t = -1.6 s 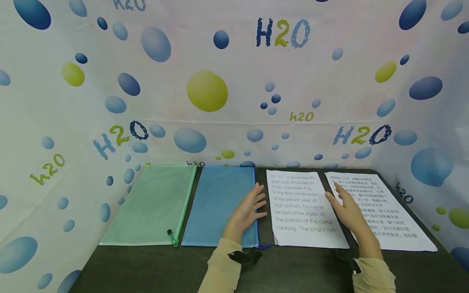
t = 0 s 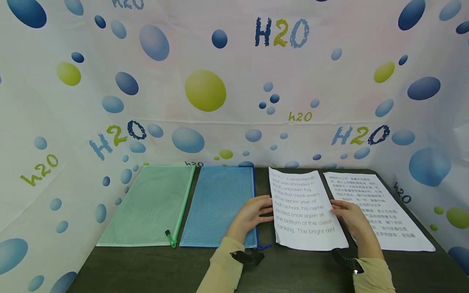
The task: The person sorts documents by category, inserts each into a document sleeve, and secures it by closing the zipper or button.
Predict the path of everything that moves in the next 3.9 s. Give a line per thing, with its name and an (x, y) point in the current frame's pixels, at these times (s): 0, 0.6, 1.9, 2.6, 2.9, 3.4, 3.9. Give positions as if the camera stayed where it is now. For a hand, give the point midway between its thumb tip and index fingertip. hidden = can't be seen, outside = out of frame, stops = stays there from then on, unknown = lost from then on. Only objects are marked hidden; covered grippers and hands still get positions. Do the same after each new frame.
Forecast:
left hand: (270, 198) (269, 197) (257, 210) (254, 216) (254, 216) (253, 214) (255, 210)

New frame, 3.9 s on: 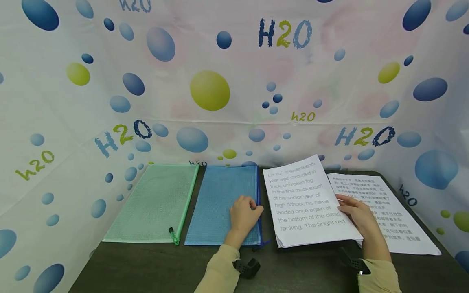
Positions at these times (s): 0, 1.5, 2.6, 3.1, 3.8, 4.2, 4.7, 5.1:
white sheets with English text: (306, 201) (296, 198) (294, 196) (291, 196) (284, 196) (277, 197) (268, 199) (264, 200)
right hand: (336, 201) (326, 199) (323, 196) (322, 193) (312, 195) (306, 197) (296, 199) (291, 200)

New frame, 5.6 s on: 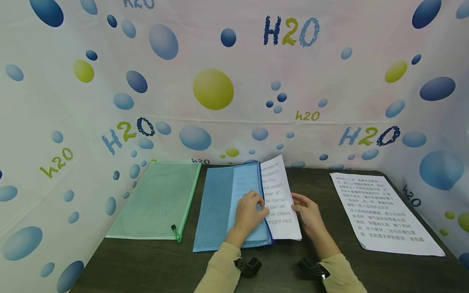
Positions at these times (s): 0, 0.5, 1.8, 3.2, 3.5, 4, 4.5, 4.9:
white sheets with English text: (265, 200) (258, 201) (247, 201) (234, 202) (232, 204) (235, 201) (232, 199) (231, 198)
right hand: (291, 200) (286, 201) (278, 201) (265, 199) (263, 199) (265, 199) (272, 203) (277, 211)

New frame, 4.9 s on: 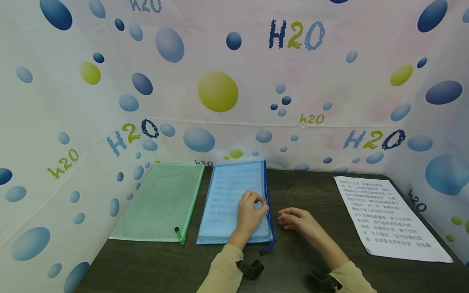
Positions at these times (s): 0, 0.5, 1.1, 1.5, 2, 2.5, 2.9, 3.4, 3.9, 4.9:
left hand: (264, 204) (265, 203) (265, 202) (265, 202) (265, 202) (269, 202) (268, 213) (268, 238) (268, 244) (268, 242)
right hand: (281, 214) (278, 226) (277, 226) (278, 234) (279, 239) (280, 237) (280, 239) (279, 239) (278, 239) (280, 235)

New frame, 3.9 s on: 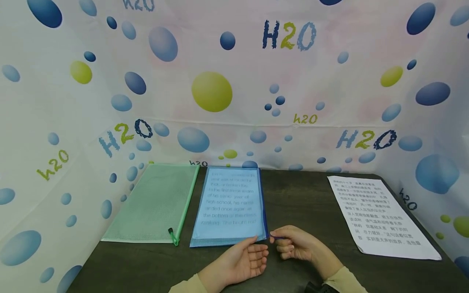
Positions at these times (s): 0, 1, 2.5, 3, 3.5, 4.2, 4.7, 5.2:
right hand: (272, 239) (274, 234) (272, 225) (271, 216) (269, 209) (268, 202) (266, 195) (266, 187)

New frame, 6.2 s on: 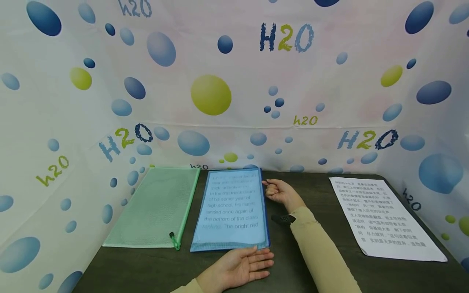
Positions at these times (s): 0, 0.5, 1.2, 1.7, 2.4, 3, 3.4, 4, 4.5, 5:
left hand: (264, 250) (264, 251) (264, 253) (262, 255) (261, 251) (263, 256) (251, 249) (202, 215) (185, 214) (183, 224)
right hand: (265, 181) (265, 177) (264, 169) (265, 167) (263, 172) (265, 178) (276, 184) (323, 190) (364, 194) (389, 203)

